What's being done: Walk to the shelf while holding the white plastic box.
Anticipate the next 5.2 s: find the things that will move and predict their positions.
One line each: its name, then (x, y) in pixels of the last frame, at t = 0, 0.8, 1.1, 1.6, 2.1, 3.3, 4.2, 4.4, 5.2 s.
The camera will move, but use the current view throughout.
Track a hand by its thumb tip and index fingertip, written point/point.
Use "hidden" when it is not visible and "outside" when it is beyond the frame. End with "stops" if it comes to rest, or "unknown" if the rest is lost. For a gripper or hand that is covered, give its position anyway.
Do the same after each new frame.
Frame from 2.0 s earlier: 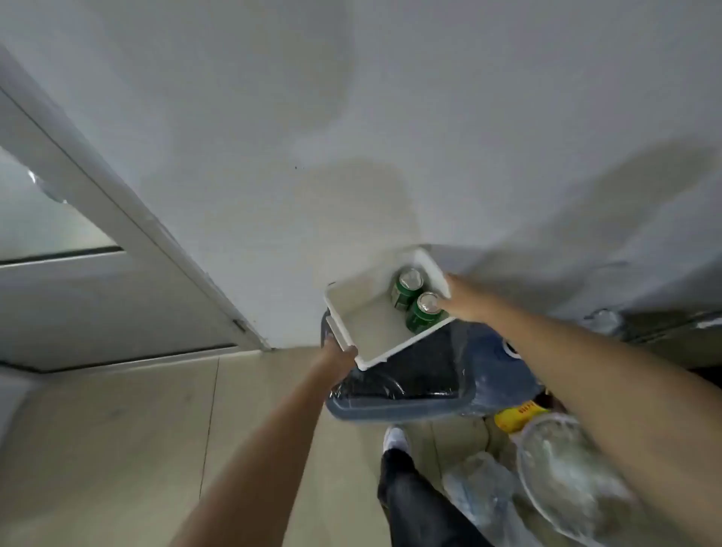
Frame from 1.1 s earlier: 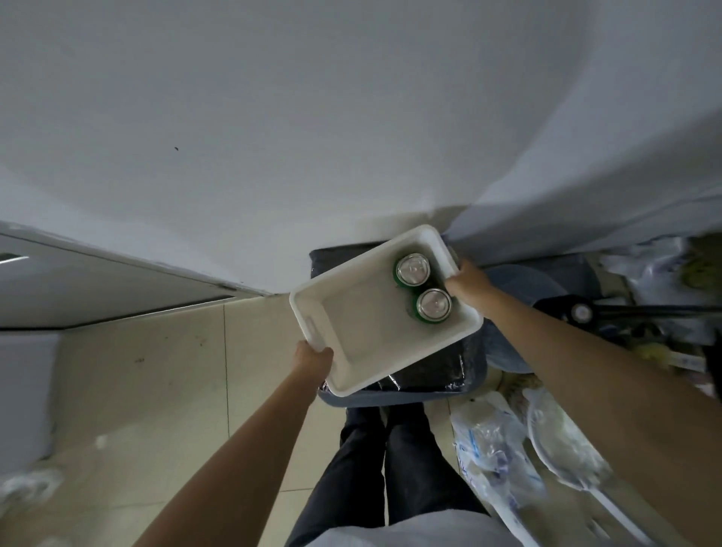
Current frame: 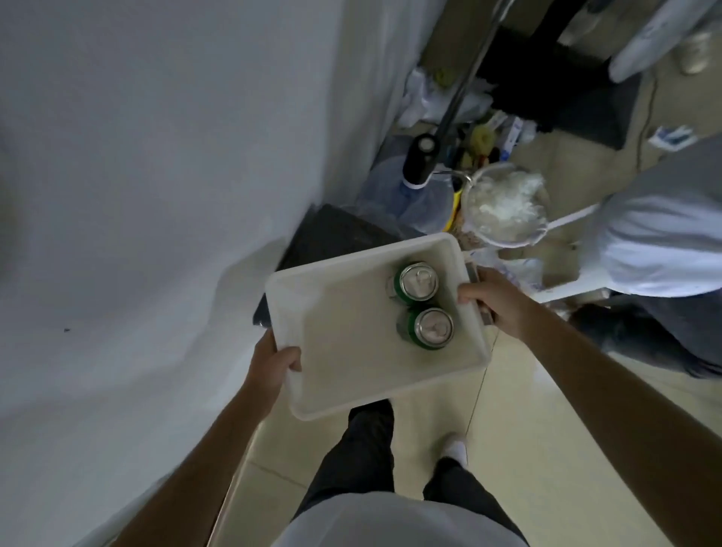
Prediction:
white plastic box: (378, 325) outside outside outside outside outside outside outside outside
green soda can: (414, 283) outside outside outside outside outside outside outside outside
green soda can: (426, 327) outside outside outside outside outside outside outside outside
left hand: (297, 367)/(299, 352) outside outside outside outside outside outside outside outside
right hand: (458, 303)/(451, 289) outside outside outside outside outside outside outside outside

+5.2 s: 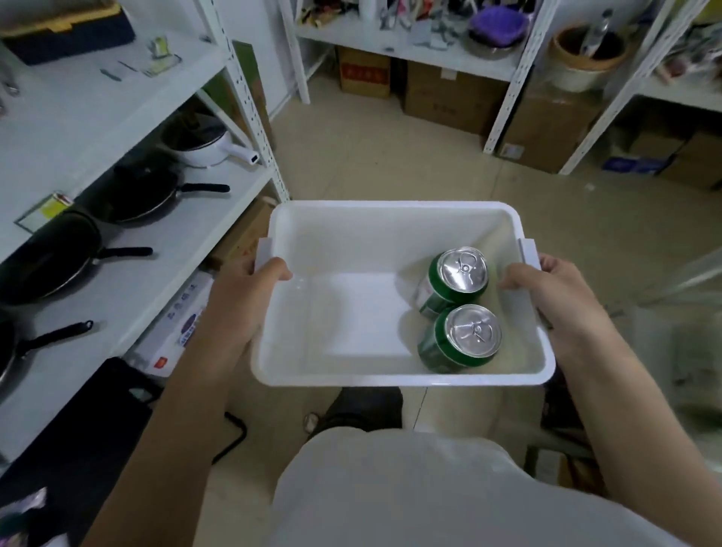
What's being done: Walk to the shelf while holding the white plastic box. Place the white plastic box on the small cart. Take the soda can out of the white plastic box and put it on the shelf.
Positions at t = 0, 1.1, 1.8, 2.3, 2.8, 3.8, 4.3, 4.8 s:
white plastic box: (400, 293) (153, 119) (55, 322) (52, 457) (72, 458) (85, 459) stops
green soda can: (452, 281) (130, 64) outside (5, 450) (21, 454) (56, 453) outside outside
green soda can: (460, 337) (175, 69) (28, 269) (34, 423) (45, 427) (75, 424) outside outside
left hand: (288, 266)/(295, 275) (103, 152)/(117, 163) (33, 373)/(58, 374) (66, 498)/(62, 496) (86, 493)/(91, 490) (72, 446)/(40, 468) (8, 442)/outside outside
right hand: (497, 282)/(500, 276) (141, 52)/(135, 49) outside (9, 424)/outside (22, 435)/(14, 436) (86, 420)/(62, 436) outside outside

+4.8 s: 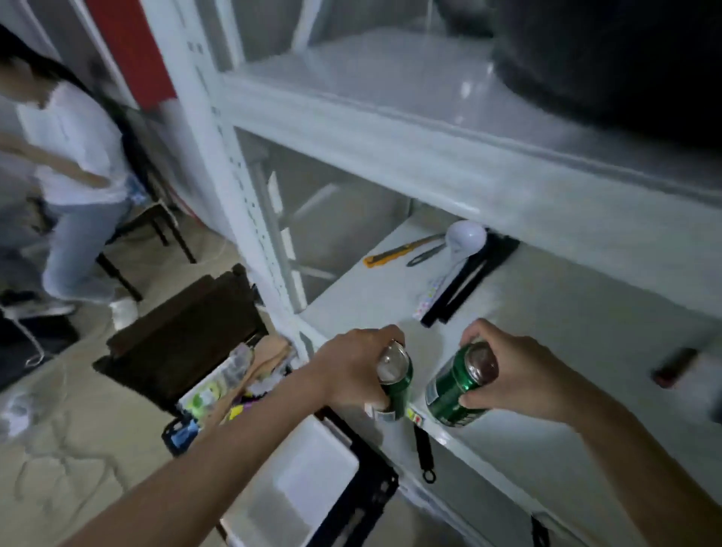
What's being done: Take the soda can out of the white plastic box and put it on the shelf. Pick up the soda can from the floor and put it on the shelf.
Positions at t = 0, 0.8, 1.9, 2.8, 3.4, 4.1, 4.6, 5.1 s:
green soda can: (390, 381) (593, 414) hidden hidden hidden (591, 412) stops
green soda can: (461, 383) (664, 471) hidden hidden hidden (671, 462) stops
left hand: (389, 404)/(401, 352) (581, 422)/(612, 391) outside outside outside outside outside outside
right hand: (461, 401)/(460, 350) (663, 487)/(668, 435) outside outside outside outside outside outside

